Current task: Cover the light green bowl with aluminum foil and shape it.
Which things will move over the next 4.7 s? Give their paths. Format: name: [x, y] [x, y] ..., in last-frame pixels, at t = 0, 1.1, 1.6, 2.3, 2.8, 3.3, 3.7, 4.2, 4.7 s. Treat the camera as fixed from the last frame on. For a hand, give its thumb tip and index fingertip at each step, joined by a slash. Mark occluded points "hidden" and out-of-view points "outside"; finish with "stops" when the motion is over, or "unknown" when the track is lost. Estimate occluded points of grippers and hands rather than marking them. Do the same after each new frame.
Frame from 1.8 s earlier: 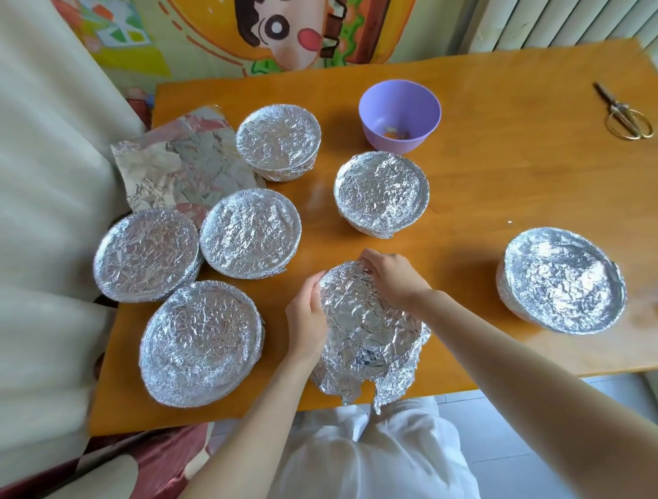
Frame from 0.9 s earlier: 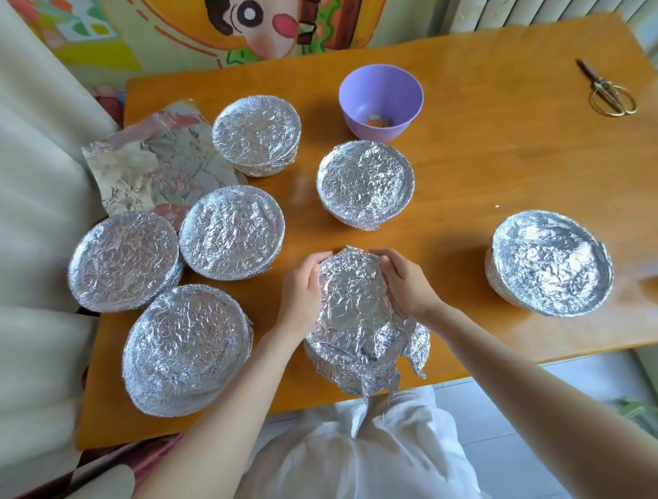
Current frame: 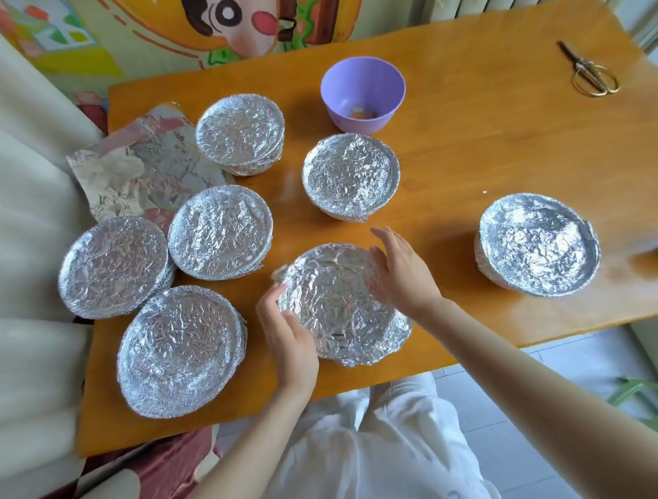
foil-covered bowl: [340, 302] [335, 305] [340, 306] [340, 313] [341, 315] [336, 314] [343, 319] [349, 324] [347, 352]
left hand: [282, 311]/[286, 281] [281, 271]/[291, 256] [286, 272]/[293, 255] [310, 256]/[321, 247] [296, 270]/[305, 255] [299, 272]/[298, 262] [290, 288]/[305, 284] [322, 274]/[324, 255] [317, 288]/[326, 284]
right hand: [374, 247]/[374, 228] [376, 263]/[364, 269] [371, 261]/[363, 248] [343, 248]/[335, 250] [354, 245]/[341, 229] [380, 278]/[375, 263] [376, 271]/[365, 260] [374, 270]/[368, 269] [356, 285]/[349, 294]

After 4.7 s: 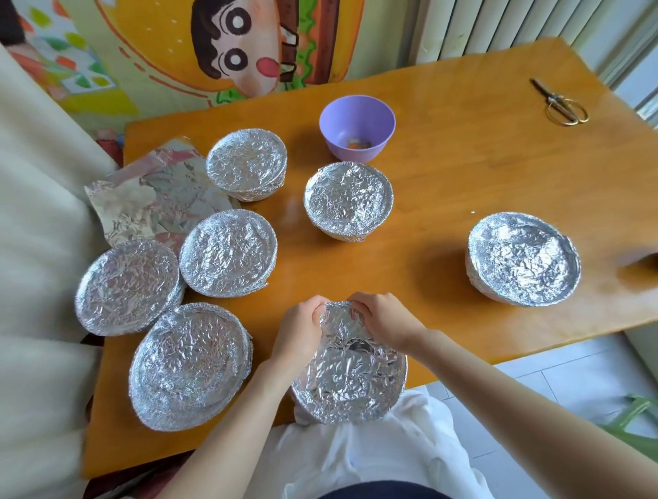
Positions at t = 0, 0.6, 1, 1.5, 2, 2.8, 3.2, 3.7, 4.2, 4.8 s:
foil-covered bowl: [349, 363] [345, 353] [347, 353] [340, 347] [343, 345] [349, 346] [350, 347] [344, 347] [343, 328] [347, 349]
left hand: [319, 302]/[327, 299] [314, 295]/[322, 292] [316, 297]/[321, 292] [306, 291]/[312, 285] [306, 291]/[314, 285] [315, 294]/[326, 291] [319, 297]/[329, 294] [305, 299]/[314, 294] [292, 292]/[300, 277] [306, 303]/[318, 289]
right hand: [355, 298]/[349, 308] [340, 289]/[334, 297] [339, 290]/[345, 307] [333, 283]/[334, 296] [344, 280]/[349, 297] [319, 270]/[337, 300] [319, 270]/[346, 307] [332, 269]/[332, 292] [339, 265]/[335, 273] [325, 283]/[346, 309]

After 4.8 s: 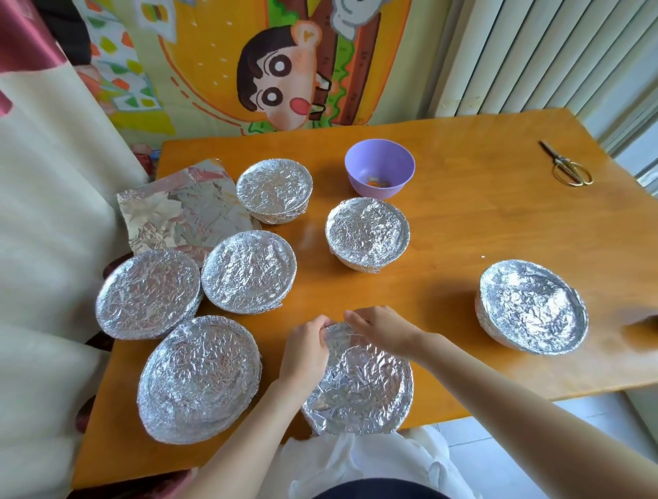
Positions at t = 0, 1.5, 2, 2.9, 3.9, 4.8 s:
foil-covered bowl: [358, 379] [350, 374] [351, 353] [361, 378] [373, 379] [364, 374]
left hand: [320, 327]/[332, 316] [311, 325]/[322, 313] [300, 322]/[308, 303] [322, 330]/[334, 314] [339, 326]/[353, 317] [339, 314]/[339, 324]
right hand: [342, 310]/[360, 338] [351, 285]/[369, 321] [364, 294]/[361, 306] [348, 299]/[361, 331] [342, 288]/[348, 324] [363, 284]/[360, 323]

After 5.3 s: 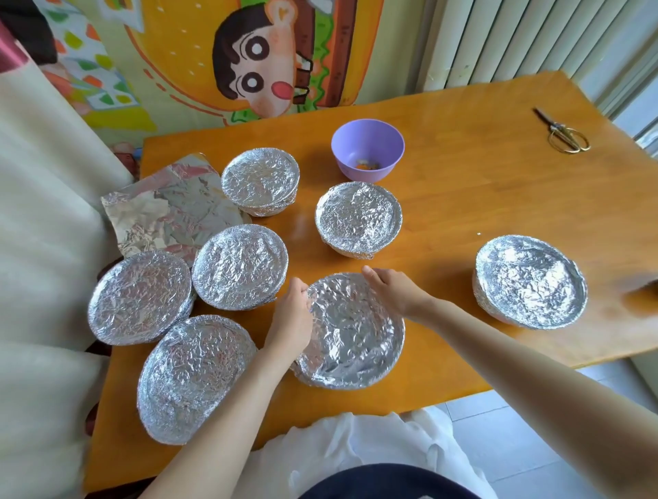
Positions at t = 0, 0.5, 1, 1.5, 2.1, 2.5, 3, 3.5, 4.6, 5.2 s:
foil-covered bowl: [347, 330] [350, 354] [353, 363] [353, 370] [371, 380] [393, 378] [404, 360] [381, 368] [370, 359] [373, 360]
left hand: [296, 297]/[307, 299] [309, 307]/[315, 308] [318, 315]/[328, 301] [316, 323]/[329, 306] [336, 325]/[348, 308] [353, 324]/[360, 309] [363, 312]/[368, 298] [325, 328]/[335, 309] [320, 316]/[329, 307] [327, 314]/[339, 308]
right hand: [361, 266]/[371, 294] [364, 294]/[370, 307] [356, 302]/[357, 310] [341, 301]/[354, 321] [338, 299]/[370, 328] [356, 295]/[391, 324] [373, 280]/[403, 302] [361, 296]/[381, 318] [339, 293]/[362, 314] [331, 284]/[347, 305]

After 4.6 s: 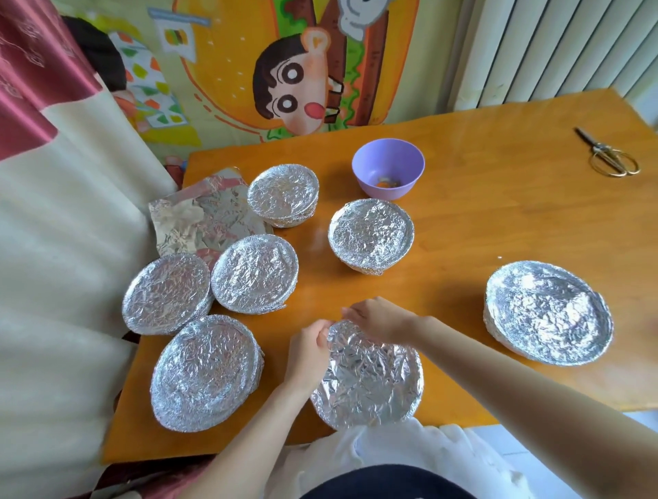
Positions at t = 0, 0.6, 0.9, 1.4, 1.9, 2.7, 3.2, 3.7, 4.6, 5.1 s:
foil-covered bowl: [366, 374] [370, 377] [366, 370] [370, 354] [367, 375] [377, 373] [375, 370] [372, 366] [361, 368] [367, 373]
left hand: [322, 327]/[332, 319] [328, 325]/[342, 321] [321, 321]/[331, 312] [317, 319]/[325, 309] [330, 318]/[344, 317] [345, 320]/[352, 319] [342, 315]/[349, 314] [338, 311]/[344, 310] [329, 316]/[337, 309] [340, 315]/[347, 316]
right hand: [341, 306]/[362, 329] [335, 296]/[351, 319] [346, 294]/[362, 328] [362, 295]/[358, 292] [348, 306]/[363, 328] [354, 284]/[356, 316] [354, 279]/[347, 310] [368, 283]/[359, 305] [368, 304]/[361, 311] [363, 307]/[371, 326]

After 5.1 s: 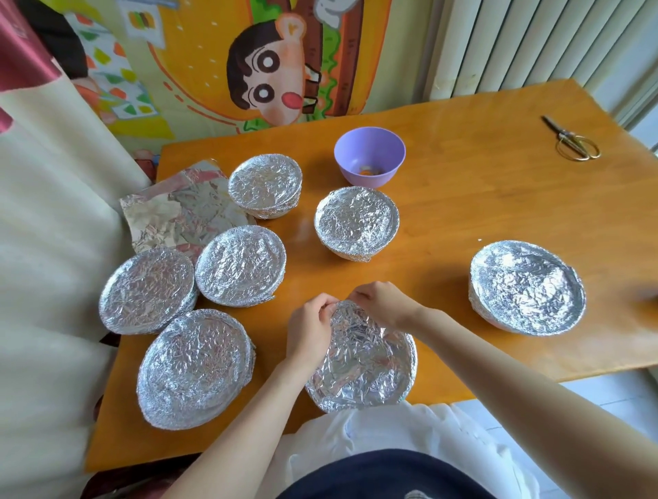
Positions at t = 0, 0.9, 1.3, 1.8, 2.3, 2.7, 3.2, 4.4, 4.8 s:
foil-covered bowl: [361, 356] [371, 360] [366, 358] [346, 346] [353, 358] [353, 357] [355, 354] [351, 355] [355, 345]
left hand: [331, 301]/[337, 302] [345, 306]/[355, 304] [336, 305]/[343, 305] [300, 302]/[307, 300] [331, 305]/[330, 294] [335, 303]/[335, 297] [325, 299]/[335, 296] [321, 303]/[326, 291] [300, 312]/[306, 303]
right hand: [354, 292]/[362, 310] [342, 274]/[350, 307] [344, 276]/[357, 311] [350, 285]/[361, 306] [342, 288]/[352, 314] [334, 282]/[348, 312] [332, 268]/[332, 307] [342, 269]/[343, 319] [342, 283]/[341, 291]

